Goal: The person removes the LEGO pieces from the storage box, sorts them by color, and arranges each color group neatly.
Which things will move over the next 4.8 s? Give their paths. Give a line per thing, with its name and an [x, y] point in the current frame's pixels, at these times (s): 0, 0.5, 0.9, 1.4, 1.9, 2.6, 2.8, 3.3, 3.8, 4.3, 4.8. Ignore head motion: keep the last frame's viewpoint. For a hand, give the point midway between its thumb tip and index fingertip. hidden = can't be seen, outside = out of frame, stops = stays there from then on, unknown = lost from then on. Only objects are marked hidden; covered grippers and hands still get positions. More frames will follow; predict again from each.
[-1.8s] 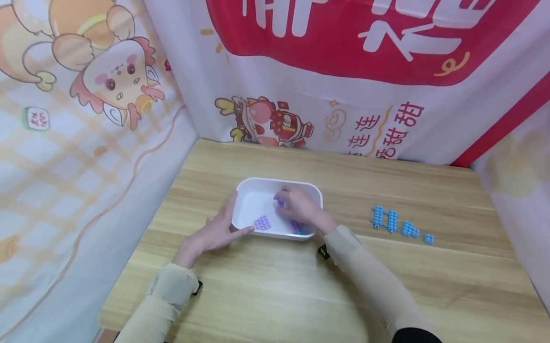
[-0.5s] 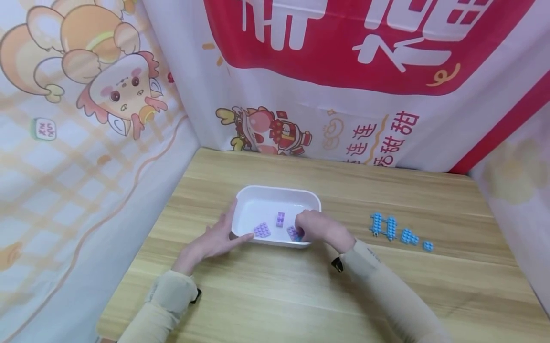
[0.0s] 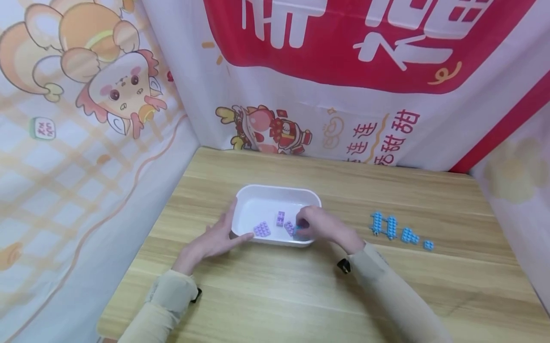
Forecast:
small blue LEGO brick: [296, 230] [312, 216] [369, 220] [437, 242] [441, 248] stops
purple LEGO brick: [265, 229] [265, 229] [265, 229] [265, 229] [265, 229] [265, 229] [265, 229] [265, 229] [265, 229] [265, 229] [274, 219]
right hand: [292, 232] [307, 219] [363, 222] [427, 243] [434, 246] [367, 211] [340, 206] [283, 216] [265, 226] [262, 228] [268, 221]

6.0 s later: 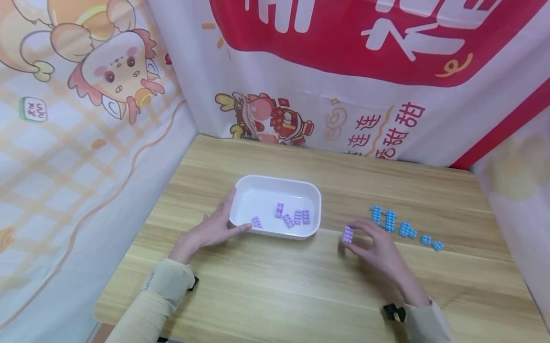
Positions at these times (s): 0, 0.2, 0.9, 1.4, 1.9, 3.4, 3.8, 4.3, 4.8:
purple LEGO brick: [348, 234] [359, 238] [369, 245] stops
purple LEGO brick: [288, 220] [288, 220] [288, 220] [288, 220] [288, 220] [289, 219] [288, 215] [291, 211] [303, 214]
right hand: [343, 235] [354, 238] [362, 245] [360, 237] [335, 217] [282, 221] [280, 216] [283, 212] [296, 215]

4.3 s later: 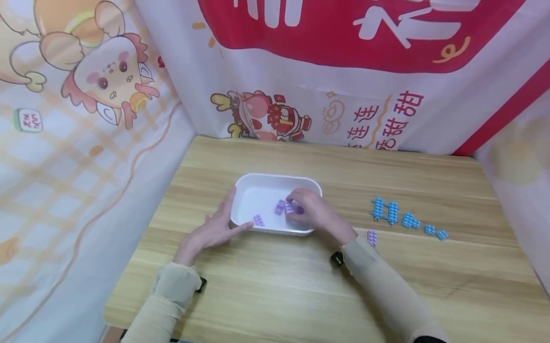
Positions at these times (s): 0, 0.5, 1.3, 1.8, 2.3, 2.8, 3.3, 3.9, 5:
purple LEGO brick: [290, 208] [302, 210] [363, 221] [388, 235] [385, 238] stops
purple LEGO brick: [258, 220] [258, 220] [258, 220] [258, 220] [258, 220] [258, 220] [258, 220] [258, 220] [267, 212]
right hand: [283, 209] [295, 212] [356, 221] [379, 236] [376, 238] [362, 220] [306, 209] [262, 212] [264, 213]

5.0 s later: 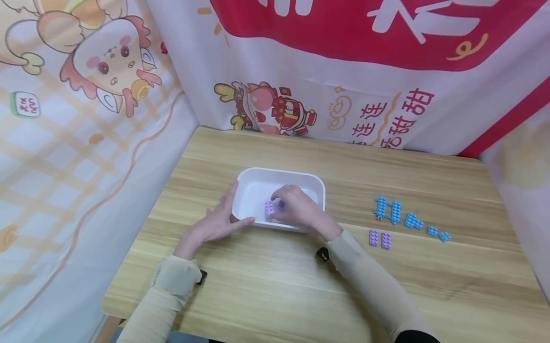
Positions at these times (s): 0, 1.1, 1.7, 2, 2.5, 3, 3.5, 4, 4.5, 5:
purple LEGO brick: [269, 208] [348, 225] [401, 240] [402, 247] stops
right hand: [266, 208] [344, 225] [395, 241] [397, 248] [394, 239] [350, 202] [303, 199] [298, 212] [293, 203] [302, 203]

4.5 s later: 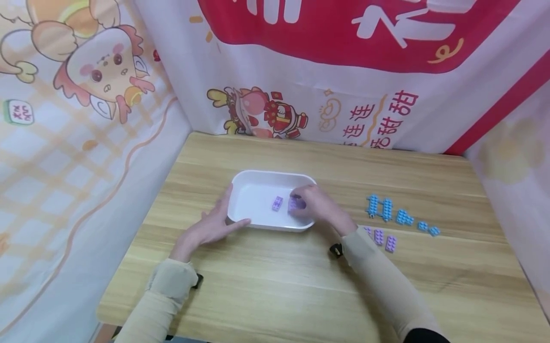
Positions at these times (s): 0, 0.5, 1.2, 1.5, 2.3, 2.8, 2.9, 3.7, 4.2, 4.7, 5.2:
purple LEGO brick: [293, 204] [301, 202] [357, 219] [386, 235] [408, 261] stops
right hand: [287, 204] [296, 203] [350, 219] [377, 234] [400, 260] [399, 253] [397, 248] [332, 211] [295, 203] [297, 214] [291, 207]

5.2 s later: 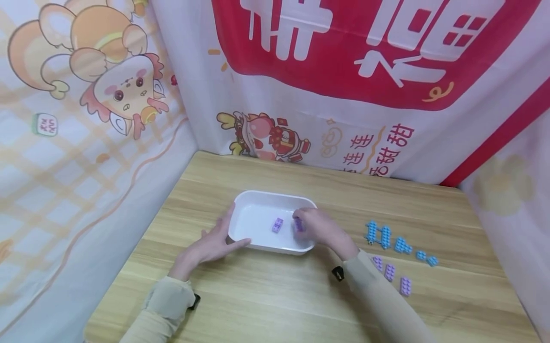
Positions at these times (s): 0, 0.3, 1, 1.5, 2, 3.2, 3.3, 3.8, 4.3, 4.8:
purple LEGO brick: [298, 225] [304, 225] [354, 245] [392, 265] [422, 284] [418, 287] stops
right hand: [292, 227] [297, 227] [345, 242] [380, 264] [410, 283] [398, 268] [389, 262] [335, 234] [301, 225] [276, 221]

